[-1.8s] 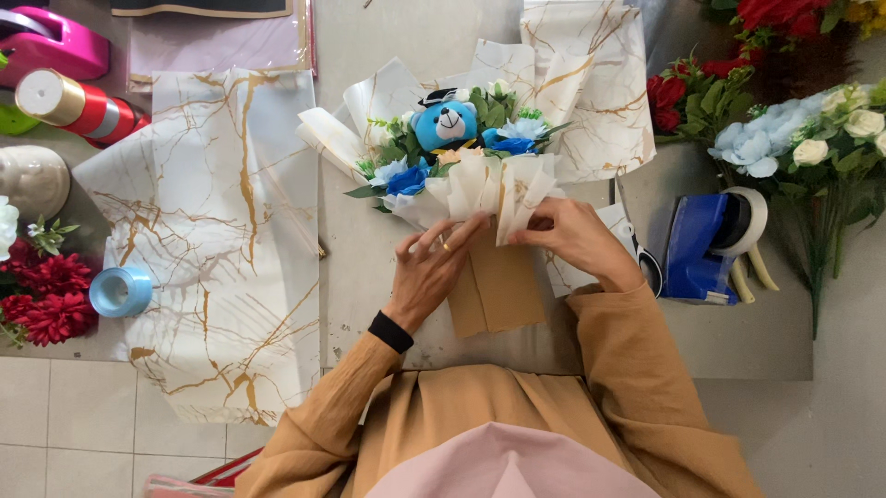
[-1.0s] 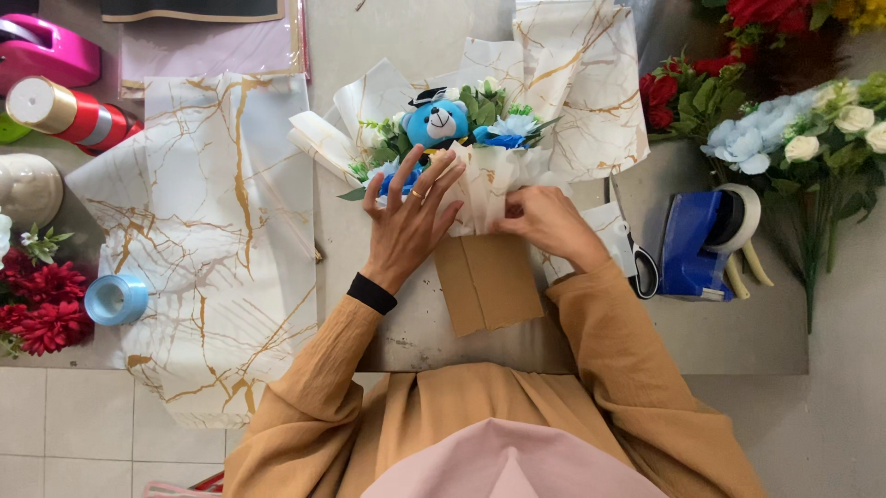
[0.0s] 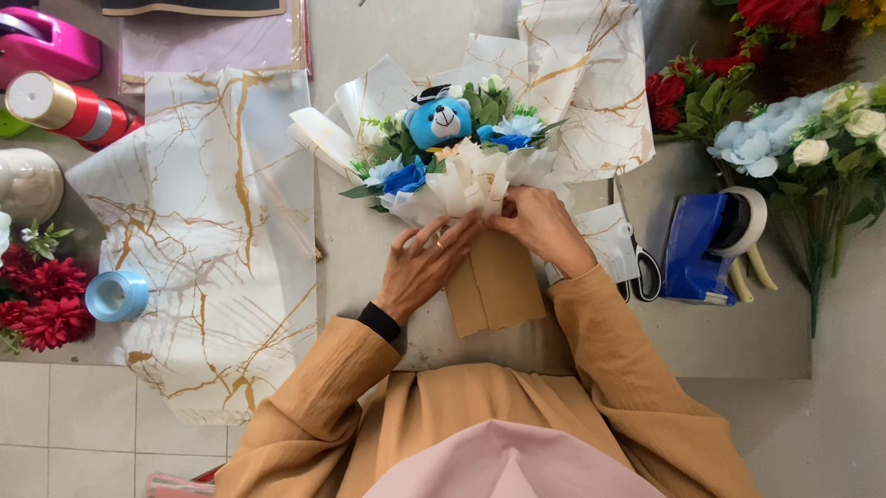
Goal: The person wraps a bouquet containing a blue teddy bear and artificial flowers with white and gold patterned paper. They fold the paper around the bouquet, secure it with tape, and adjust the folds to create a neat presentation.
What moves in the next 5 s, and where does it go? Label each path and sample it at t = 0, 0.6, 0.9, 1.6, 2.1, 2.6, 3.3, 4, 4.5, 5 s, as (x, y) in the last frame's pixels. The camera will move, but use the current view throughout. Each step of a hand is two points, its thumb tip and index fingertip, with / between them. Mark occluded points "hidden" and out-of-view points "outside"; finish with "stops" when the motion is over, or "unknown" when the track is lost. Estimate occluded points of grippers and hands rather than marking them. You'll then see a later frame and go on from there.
pleated white and gold paper piece: (475, 184) (481, 185) (476, 187) (475, 179) (476, 177) (471, 175) (475, 174) (451, 182) (446, 189) (448, 190)
left hand: (462, 244)/(480, 223) (458, 243)/(472, 225) (463, 247)/(478, 234) (465, 240)/(483, 224) (467, 239)/(483, 219) (475, 233)/(484, 215) (483, 226)/(489, 217) (478, 237)/(486, 218) (500, 256)/(482, 221) (496, 253)/(480, 228)
right hand: (484, 218)/(503, 219) (492, 215)/(503, 203) (487, 221)/(506, 221) (488, 211)/(507, 207) (489, 197)/(514, 196) (486, 207)/(510, 190) (488, 185)/(520, 178) (450, 183)/(465, 169) (453, 193)/(451, 158) (463, 222)/(459, 170)

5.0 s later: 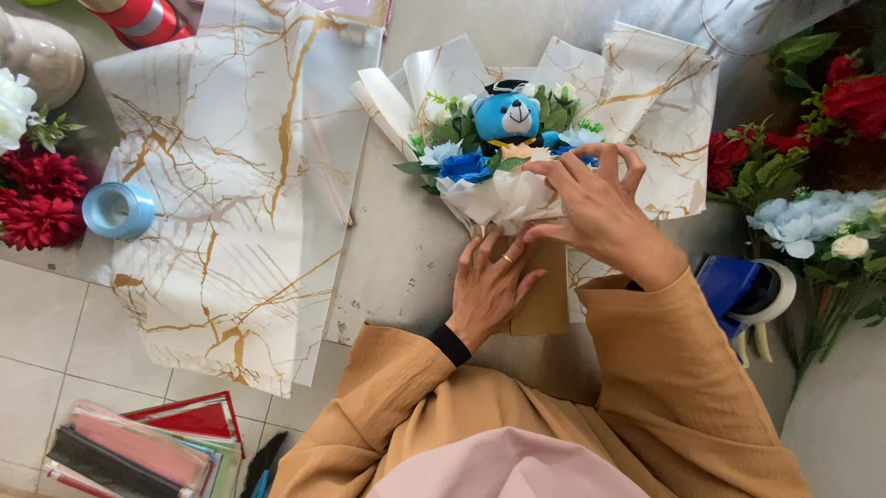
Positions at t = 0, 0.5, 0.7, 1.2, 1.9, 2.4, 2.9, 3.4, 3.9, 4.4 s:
pleated white and gold paper piece: (515, 196) (509, 198) (507, 201) (507, 202) (550, 197) (550, 196) (543, 184) (543, 180) (545, 181) (551, 187)
left hand: (542, 271)/(532, 242) (543, 270)/(536, 234) (544, 271)/(532, 240) (543, 273)/(541, 235) (541, 269)/(549, 238) (537, 259)/(548, 237) (546, 233)/(548, 225) (547, 220)/(540, 221) (552, 229)/(544, 225) (541, 231)/(533, 228)
right hand: (526, 233)/(536, 181) (535, 205)/(534, 201) (522, 196)/(524, 197) (511, 192)/(523, 191) (574, 236)/(584, 229) (561, 229)/(569, 222) (558, 219)/(566, 219) (558, 214)/(570, 214) (557, 215)/(568, 214) (574, 217)/(575, 215)

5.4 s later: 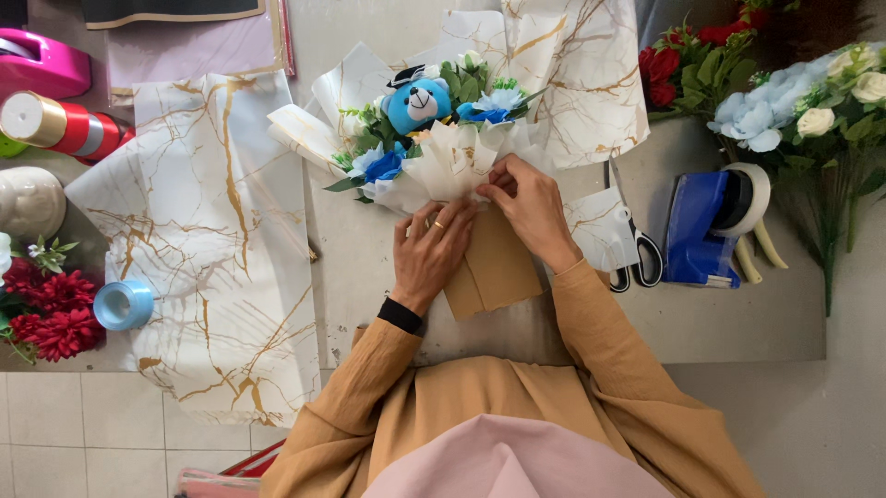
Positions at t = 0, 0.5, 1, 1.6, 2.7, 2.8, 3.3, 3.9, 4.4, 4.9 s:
pleated white and gold paper piece: (454, 162) (455, 161) (459, 160) (458, 159) (450, 157) (445, 157) (466, 159) (477, 153) (467, 159) (455, 158)
left hand: (466, 220)/(472, 208) (464, 219)/(471, 206) (466, 217)/(472, 200) (459, 208)/(470, 195) (472, 209)/(470, 196) (474, 211)/(470, 200) (474, 198)/(474, 198) stops
right hand: (476, 184)/(493, 179) (480, 184)/(493, 181) (482, 186)/(495, 183) (484, 183)/(497, 178) (459, 163)/(461, 159) (454, 146)/(452, 143) (769, 281)/(788, 272) (724, 294)/(720, 309) (641, 303)/(630, 285) (491, 192)/(497, 151)

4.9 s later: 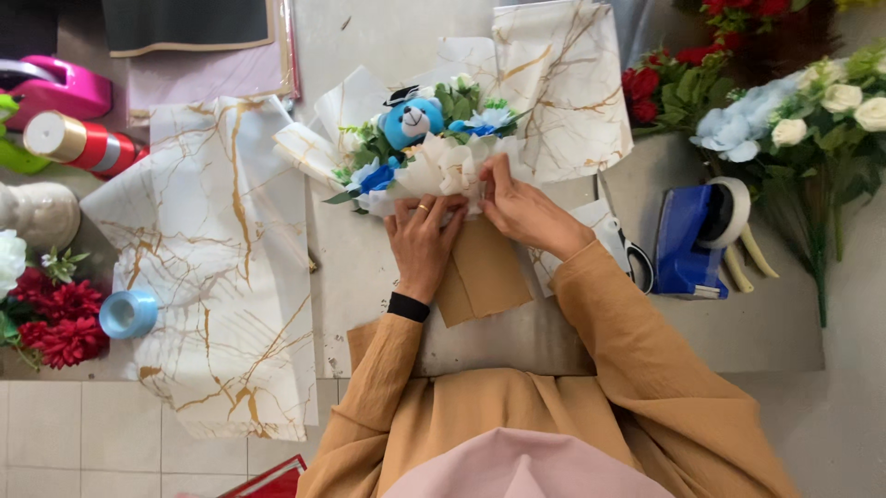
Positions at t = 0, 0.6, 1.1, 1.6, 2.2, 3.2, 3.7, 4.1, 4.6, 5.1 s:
pleated white and gold paper piece: (446, 170) (450, 168) (455, 168) (463, 171) (474, 169) (450, 178) (455, 177) (442, 178) (446, 174) (437, 169)
left hand: (462, 208)/(459, 204) (467, 207)/(457, 204) (471, 208)/(470, 209) (465, 218)/(483, 211) (462, 215)/(497, 204) (451, 238)/(449, 226) (454, 237)/(451, 209) (454, 238)/(446, 208) (453, 234)/(442, 203) (449, 235)/(446, 213)
right hand: (480, 202)/(486, 164) (480, 202)/(488, 164) (502, 197)/(496, 163) (519, 223)/(508, 209) (596, 205)/(588, 180) (715, 308)/(705, 325) (649, 317)/(636, 306) (474, 219)/(468, 181) (461, 216)/(470, 196) (456, 208)/(459, 181)

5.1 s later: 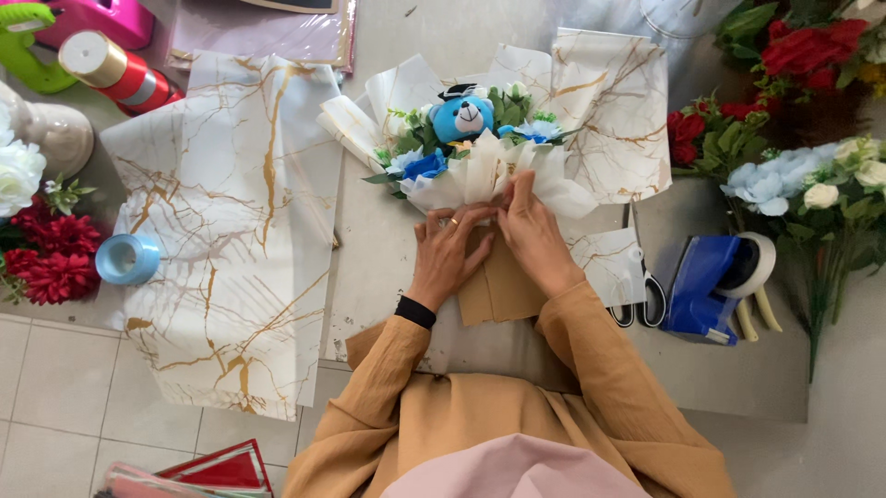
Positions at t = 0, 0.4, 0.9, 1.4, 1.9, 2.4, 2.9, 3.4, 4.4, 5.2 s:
pleated white and gold paper piece: (491, 169) (496, 173) (533, 181) (525, 177) (521, 179) (509, 179) (524, 187) (524, 184) (574, 215) (574, 215)
small white and gold marbled paper sheet: (606, 266) (606, 266) (606, 266) (606, 266) (606, 266) (606, 266) (606, 266) (606, 266) (600, 267) (663, 289)
left hand: (488, 236)/(491, 214) (491, 231)/(490, 223) (503, 232)/(507, 220) (514, 244)/(522, 217) (464, 196)/(464, 180) (497, 178)/(488, 169) (510, 169)/(501, 136) (501, 175)/(496, 170) (504, 284)/(473, 252) (600, 302)/(592, 281)
right hand: (499, 211)/(509, 185) (507, 199)/(504, 166) (534, 226)/(534, 224) (628, 283)/(651, 275) (615, 255)/(635, 239) (503, 172)/(533, 155) (534, 164)/(551, 135) (507, 156)/(549, 134) (629, 270)/(651, 277) (698, 301)/(694, 287)

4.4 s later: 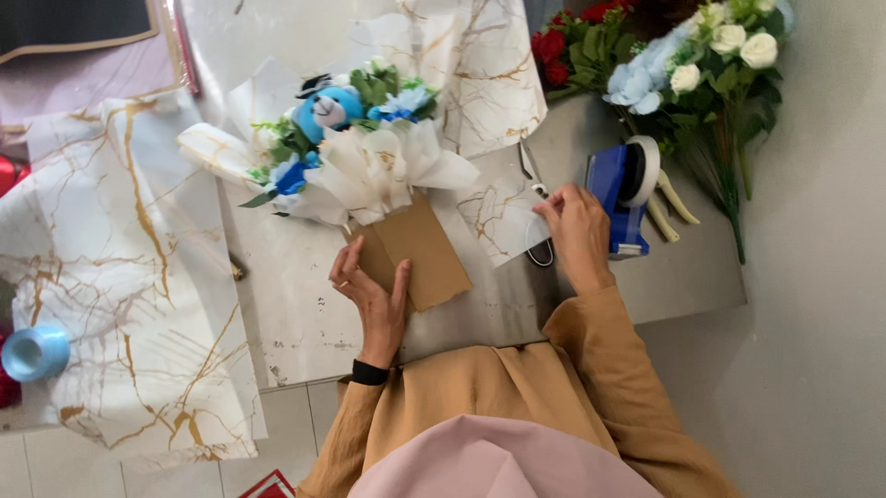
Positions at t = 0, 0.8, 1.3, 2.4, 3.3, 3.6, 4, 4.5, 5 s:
small white and gold marbled paper sheet: (504, 214) (527, 224) (460, 231) (471, 397) (457, 412) (445, 314) (443, 286) (451, 290) (436, 288)
left hand: (406, 262)/(361, 241) (464, 258)/(459, 238) (412, 252)/(396, 260) (432, 369)/(451, 381) (431, 394)/(428, 397) (439, 341)/(413, 341) (438, 323)/(402, 308) (421, 311)/(423, 301) (433, 313)/(436, 310)
right hand: (530, 209)/(552, 209) (557, 227)/(555, 214) (506, 225)/(520, 226) (480, 379)/(478, 374) (465, 390)/(466, 383) (456, 335)/(459, 320) (448, 316)/(453, 301) (451, 312)/(468, 305) (452, 310)/(446, 293)

